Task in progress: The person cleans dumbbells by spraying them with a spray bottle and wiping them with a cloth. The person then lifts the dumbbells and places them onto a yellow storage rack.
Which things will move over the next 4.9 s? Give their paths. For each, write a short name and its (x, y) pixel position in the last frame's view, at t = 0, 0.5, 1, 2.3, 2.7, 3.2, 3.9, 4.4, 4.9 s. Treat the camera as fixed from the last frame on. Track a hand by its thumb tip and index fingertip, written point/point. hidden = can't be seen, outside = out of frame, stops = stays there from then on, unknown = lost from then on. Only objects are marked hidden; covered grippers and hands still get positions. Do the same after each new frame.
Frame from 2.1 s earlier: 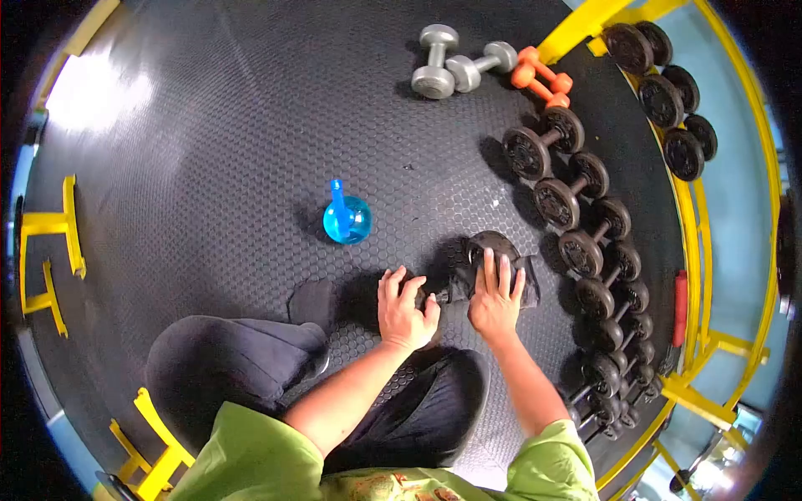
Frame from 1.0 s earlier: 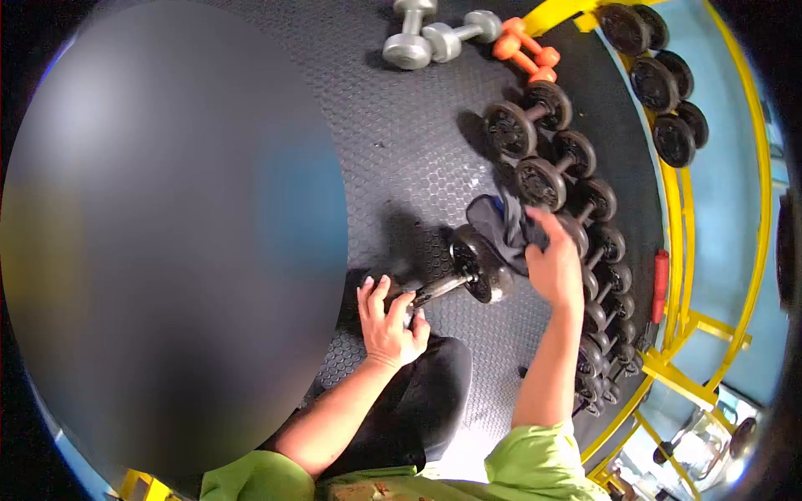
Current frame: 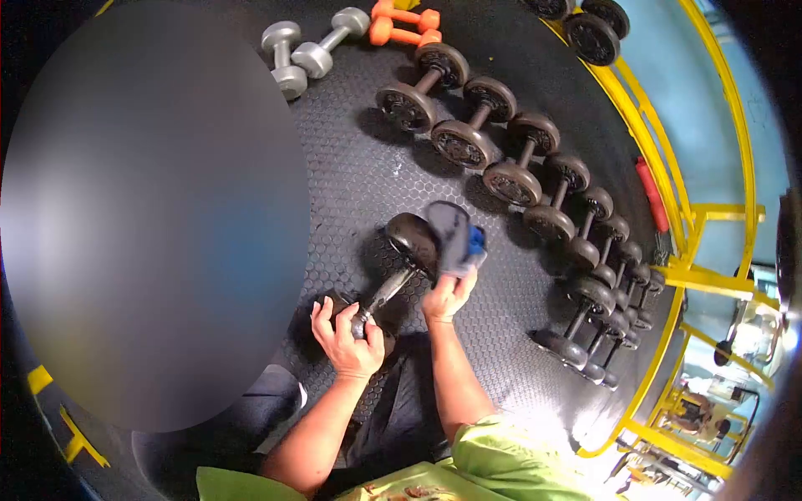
black plate dumbbell: (390, 288) (400, 284) (430, 288) (397, 347) (392, 358) (380, 361) (375, 370) stops
gray and blue cloth: (456, 238) (442, 239) (456, 247) (430, 278) (380, 289) (422, 378) (433, 319) (441, 324) (425, 330)
left hand: (369, 323)/(354, 307) (369, 319)/(353, 305) (431, 219)/(413, 231) (378, 284)/(349, 242) (354, 287)/(307, 235) (345, 311)/(325, 272) (395, 352)/(370, 302) (388, 331)/(369, 301) (381, 353)/(362, 307)
right hand: (448, 269)/(466, 255) (463, 261)/(444, 257) (449, 253)/(437, 254) (453, 296)/(452, 290) (327, 307)/(348, 283) (433, 385)/(434, 379) (379, 322)/(401, 293) (381, 338)/(396, 312) (373, 346)/(392, 317)

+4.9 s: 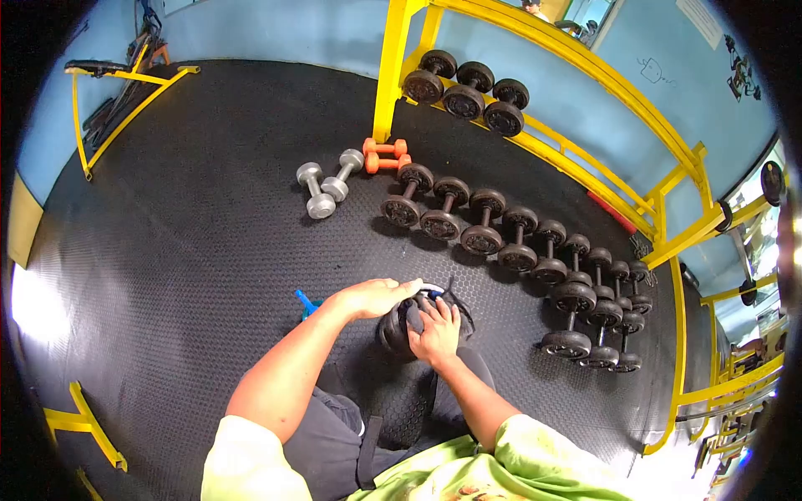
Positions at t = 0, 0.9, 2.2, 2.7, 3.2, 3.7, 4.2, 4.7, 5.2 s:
black plate dumbbell: (416, 326) (417, 318) (421, 359) (427, 377) (482, 262) (531, 206) (530, 162) (517, 178) (540, 128)
gray and blue cloth: (439, 311) (370, 299) hidden (437, 359) (538, 46) stops
left hand: (413, 286)/(400, 291) (367, 288)/(373, 274) (433, 382)/(404, 386) (449, 358)/(427, 361) (536, 48)/(535, 38) (541, 41)/(537, 35) (545, 43)/(538, 35) (546, 44)/(536, 37) (541, 38)/(536, 34)
right hand: (411, 328)/(418, 309) (417, 288)/(435, 283) (406, 352)/(420, 357) (416, 369)/(421, 369) (487, 237)/(490, 242) (541, 182)/(541, 184) (539, 125)/(539, 128) (531, 132)/(529, 139) (560, 104)/(567, 112)

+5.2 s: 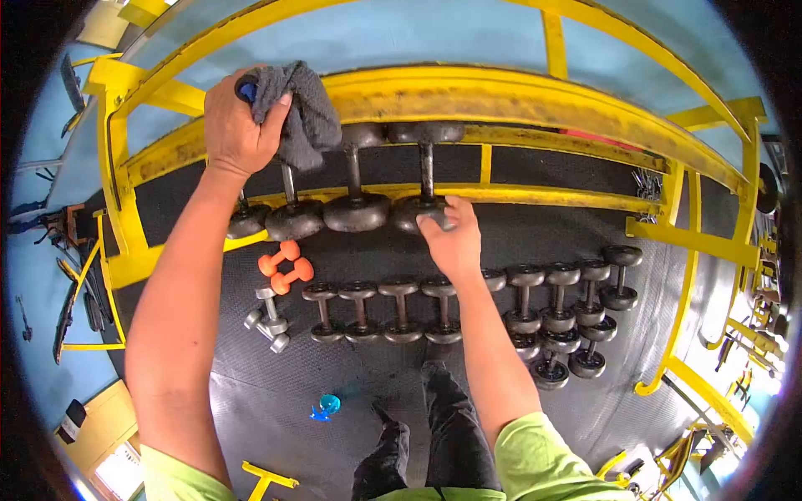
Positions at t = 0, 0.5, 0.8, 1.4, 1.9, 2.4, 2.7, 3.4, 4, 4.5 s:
black plate dumbbell: (524, 344) (524, 344) (524, 344) (524, 344) (512, 358) (441, 412) (384, 424) (377, 412) stops
gray and blue cloth: (296, 110) (360, 436) (343, 466) (465, 429) (463, 443) (409, 461) (391, 461) (363, 457) (356, 456) (340, 447)
blue spray bottle: (327, 406) (327, 406) (327, 406) (327, 406) (327, 406) (327, 406) (327, 406) (327, 406) (319, 407) (332, 461)
left hand: (279, 96)/(263, 79) (364, 453)/(348, 432) (349, 475)/(342, 464) (469, 438)/(457, 425) (468, 450)/(456, 440) (415, 469)/(403, 461) (400, 465)/(386, 458) (366, 461)/(363, 455) (360, 461)/(357, 454) (344, 457)/(338, 446)
right hand: (423, 219)/(450, 200) (360, 441)/(357, 421) (353, 476)/(359, 458) (494, 421)/(502, 406) (510, 390)/(509, 384) (443, 433)/(449, 414) (391, 438)/(390, 424) (335, 432)/(320, 421) (317, 416)/(314, 410) (324, 469)/(322, 467)

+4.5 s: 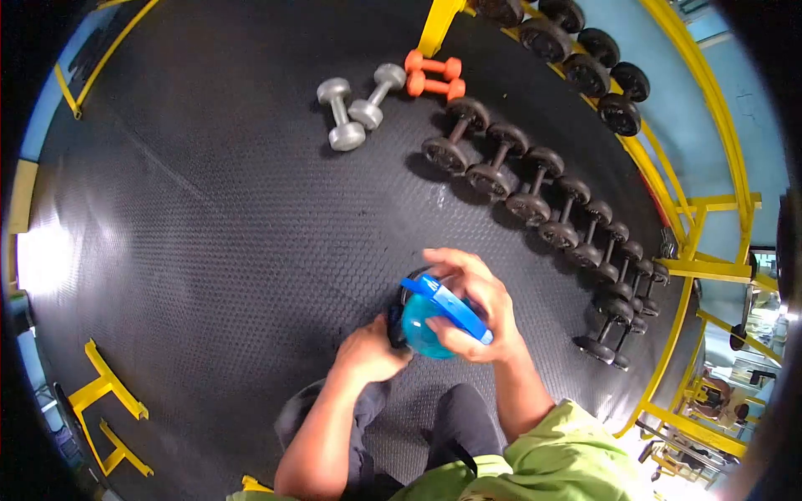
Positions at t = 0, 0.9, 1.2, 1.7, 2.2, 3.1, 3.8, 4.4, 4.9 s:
gray and blue cloth: (396, 326) (457, 376) (458, 376) (506, 347) (528, 355) (475, 347) (445, 327) (488, 320) (430, 293)
blue spray bottle: (436, 319) (505, 394) (503, 377) (506, 331) stops
left hand: (404, 350)/(381, 329) (455, 390)/(438, 355) (457, 394)/(437, 359) (511, 370)/(503, 333) (546, 376)/(526, 346) (497, 388)/(459, 334) (466, 376)/(420, 325) (462, 391)/(421, 341) (459, 377)/(417, 327)
right hand: (437, 320)/(453, 304) (508, 391)/(505, 369) (511, 375)/(509, 351) (514, 337)/(529, 325) (502, 383)/(530, 351) (445, 364)/(446, 346) (411, 349)/(409, 338) (491, 313)/(497, 300) (411, 299)/(417, 291)

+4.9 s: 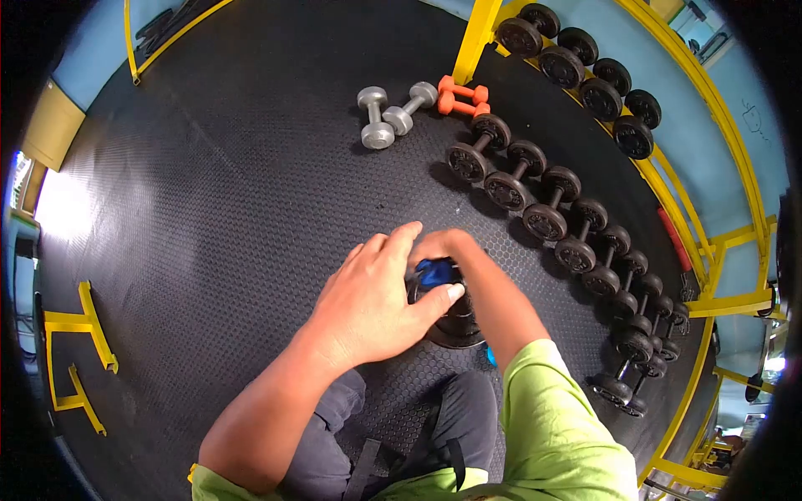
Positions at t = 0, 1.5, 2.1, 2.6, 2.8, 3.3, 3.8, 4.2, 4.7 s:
black plate dumbbell: (451, 313) (418, 337) (371, 352) (369, 355) (365, 358) (368, 355) (375, 355) (375, 351) (369, 356)
gray and blue cloth: (435, 273) (432, 346) (362, 373) (327, 342) (369, 383) (368, 346) (336, 346) (364, 355) (388, 340)
left hand: (450, 293)/(407, 228) (448, 342)/(441, 316) (309, 355)/(311, 343) (313, 350)/(312, 343) (316, 347)/(312, 343) (320, 351)/(312, 346) stops
right hand: (413, 273)/(421, 272) (432, 351)/(409, 352) (353, 392)/(363, 380) (339, 361)/(338, 356) (369, 387)/(364, 374) (371, 358)/(370, 354) (354, 353)/(349, 345) (378, 376)/(364, 358) (386, 364)/(382, 354)

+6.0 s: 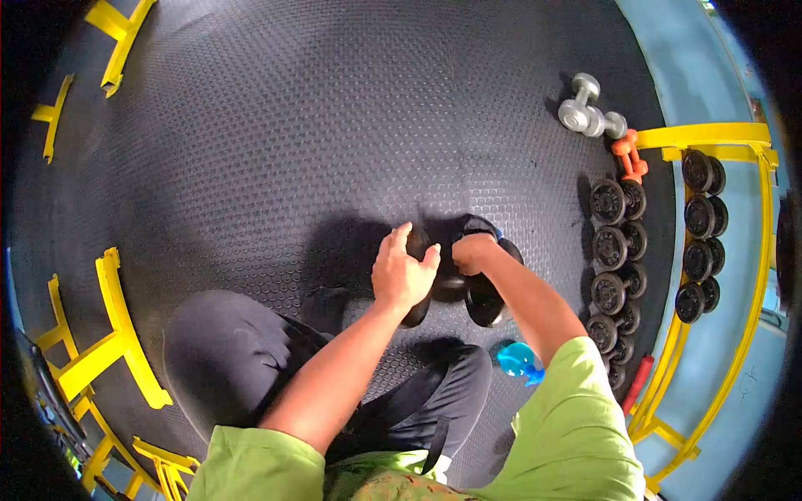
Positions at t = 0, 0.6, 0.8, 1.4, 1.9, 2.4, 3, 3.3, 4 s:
black plate dumbbell: (449, 278) (457, 281) (460, 280) (465, 285) (478, 313) (503, 336) (501, 329) (505, 339) (531, 365)
gray and blue cloth: (480, 230) (508, 309) (537, 276) (475, 310) (467, 331) (520, 355) (532, 329) (564, 304) (574, 364)
left hand: (433, 249)/(405, 228) (436, 247)/(408, 223) (436, 244)/(408, 223) (510, 265)/(476, 227) (505, 311)/(496, 268) (499, 294)/(488, 277) (524, 295)/(510, 266) (542, 316)/(520, 262) (529, 345)/(509, 318)
right hand: (467, 268)/(468, 267) (494, 315)/(507, 316) (506, 284)/(516, 289) (494, 306)/(491, 305) (481, 322)/(475, 310) (525, 352)/(536, 341) (547, 322)/(540, 318) (506, 298)/(509, 286) (561, 362)/(583, 359)

